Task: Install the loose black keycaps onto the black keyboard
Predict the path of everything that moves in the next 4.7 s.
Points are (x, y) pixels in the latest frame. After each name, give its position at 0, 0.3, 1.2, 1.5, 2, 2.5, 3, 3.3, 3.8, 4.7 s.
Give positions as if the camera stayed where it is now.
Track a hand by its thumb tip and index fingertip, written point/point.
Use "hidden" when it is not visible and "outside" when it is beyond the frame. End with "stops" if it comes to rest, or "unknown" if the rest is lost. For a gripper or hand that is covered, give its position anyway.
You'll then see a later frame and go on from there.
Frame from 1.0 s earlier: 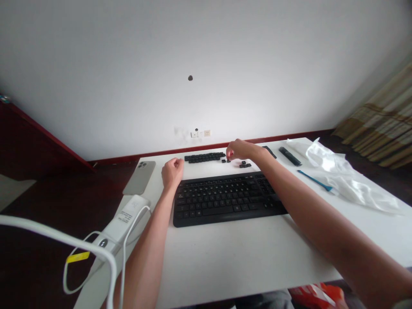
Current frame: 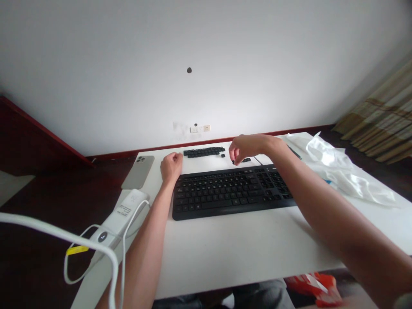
black keycap: (234, 162) (248, 178) (248, 183) (248, 183) (247, 183) hidden hidden hidden hidden hidden
right hand: (238, 165)/(235, 162) (253, 185)/(248, 179) (249, 187)/(246, 180) (250, 186)/(246, 181) (249, 186)/(247, 181) (247, 184)/(242, 174) (249, 184)/(240, 175) (231, 156)/(228, 158) (227, 156)/(224, 157) (229, 161)/(222, 162)

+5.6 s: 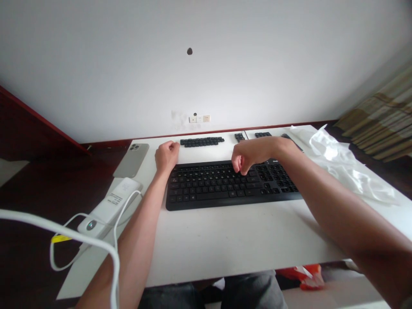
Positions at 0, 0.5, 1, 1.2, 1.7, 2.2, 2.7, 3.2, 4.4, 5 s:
right hand: (244, 177)/(238, 174) (243, 177)/(237, 174) (244, 175)/(238, 174) (242, 176)/(238, 175) (240, 177)/(235, 168) (240, 176)/(235, 167) (243, 173)/(236, 165) (234, 164)/(230, 161) (219, 146)/(212, 145) (219, 148)/(213, 146)

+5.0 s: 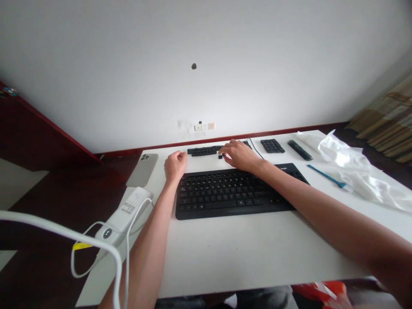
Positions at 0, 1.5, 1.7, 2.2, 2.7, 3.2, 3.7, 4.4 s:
black keycap: (224, 154) (243, 183) (243, 183) (243, 183) (243, 185) (243, 185) (241, 187) (243, 182)
right hand: (225, 156)/(219, 155) (243, 183)/(241, 181) (243, 183)/(241, 182) (244, 183)/(241, 183) (245, 183)/(242, 187) (245, 183)/(242, 187) (252, 187)/(249, 196) (253, 177)/(243, 183)

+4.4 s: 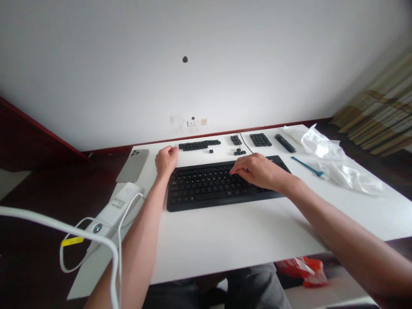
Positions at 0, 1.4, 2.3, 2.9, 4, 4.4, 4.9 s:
black keycap: (211, 151) (211, 151) (211, 151) (224, 150) (225, 172) (225, 173) (225, 176)
right hand: (240, 169)/(231, 175) (243, 172)/(231, 177) (220, 152)/(215, 152) (224, 153)/(219, 149) (226, 176)/(223, 171) (226, 176)/(224, 173) (226, 177)/(224, 177)

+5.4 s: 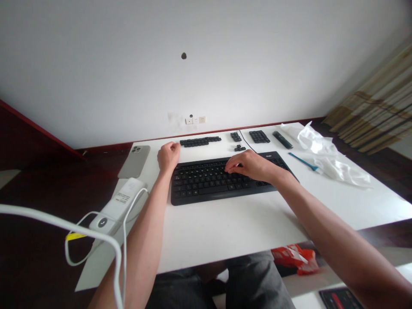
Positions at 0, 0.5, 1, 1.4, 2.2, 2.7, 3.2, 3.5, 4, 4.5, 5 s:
left hand: (177, 145)/(177, 153) (177, 145)/(178, 152) (177, 145)/(177, 153) (177, 146)/(177, 153) (175, 145)/(175, 153) (176, 157)/(171, 169) (176, 152)/(173, 162) stops
right hand: (229, 170)/(225, 174) (229, 171)/(226, 170) (229, 173)/(225, 167) (232, 172)/(223, 167) (229, 177)/(226, 171) (227, 176)/(225, 171) (226, 174)/(225, 173) (227, 172)/(225, 171) (212, 144)/(203, 137) (208, 145)/(202, 142) (209, 147)/(202, 144)

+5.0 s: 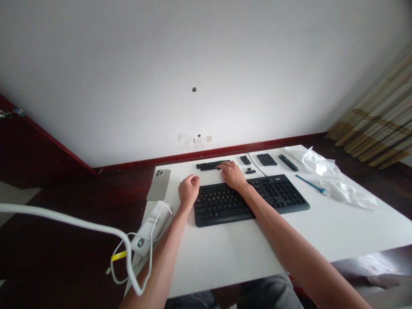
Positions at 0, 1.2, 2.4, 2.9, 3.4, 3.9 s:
black keycap: (221, 168) (236, 184) (238, 194) (238, 195) (239, 197) hidden
black keycap: (218, 168) (222, 177) stops
right hand: (223, 170)/(217, 168) (236, 187)/(232, 179) (240, 195)/(235, 193) (240, 196)/(235, 194) (239, 196)/(238, 197) (239, 197)/(233, 188)

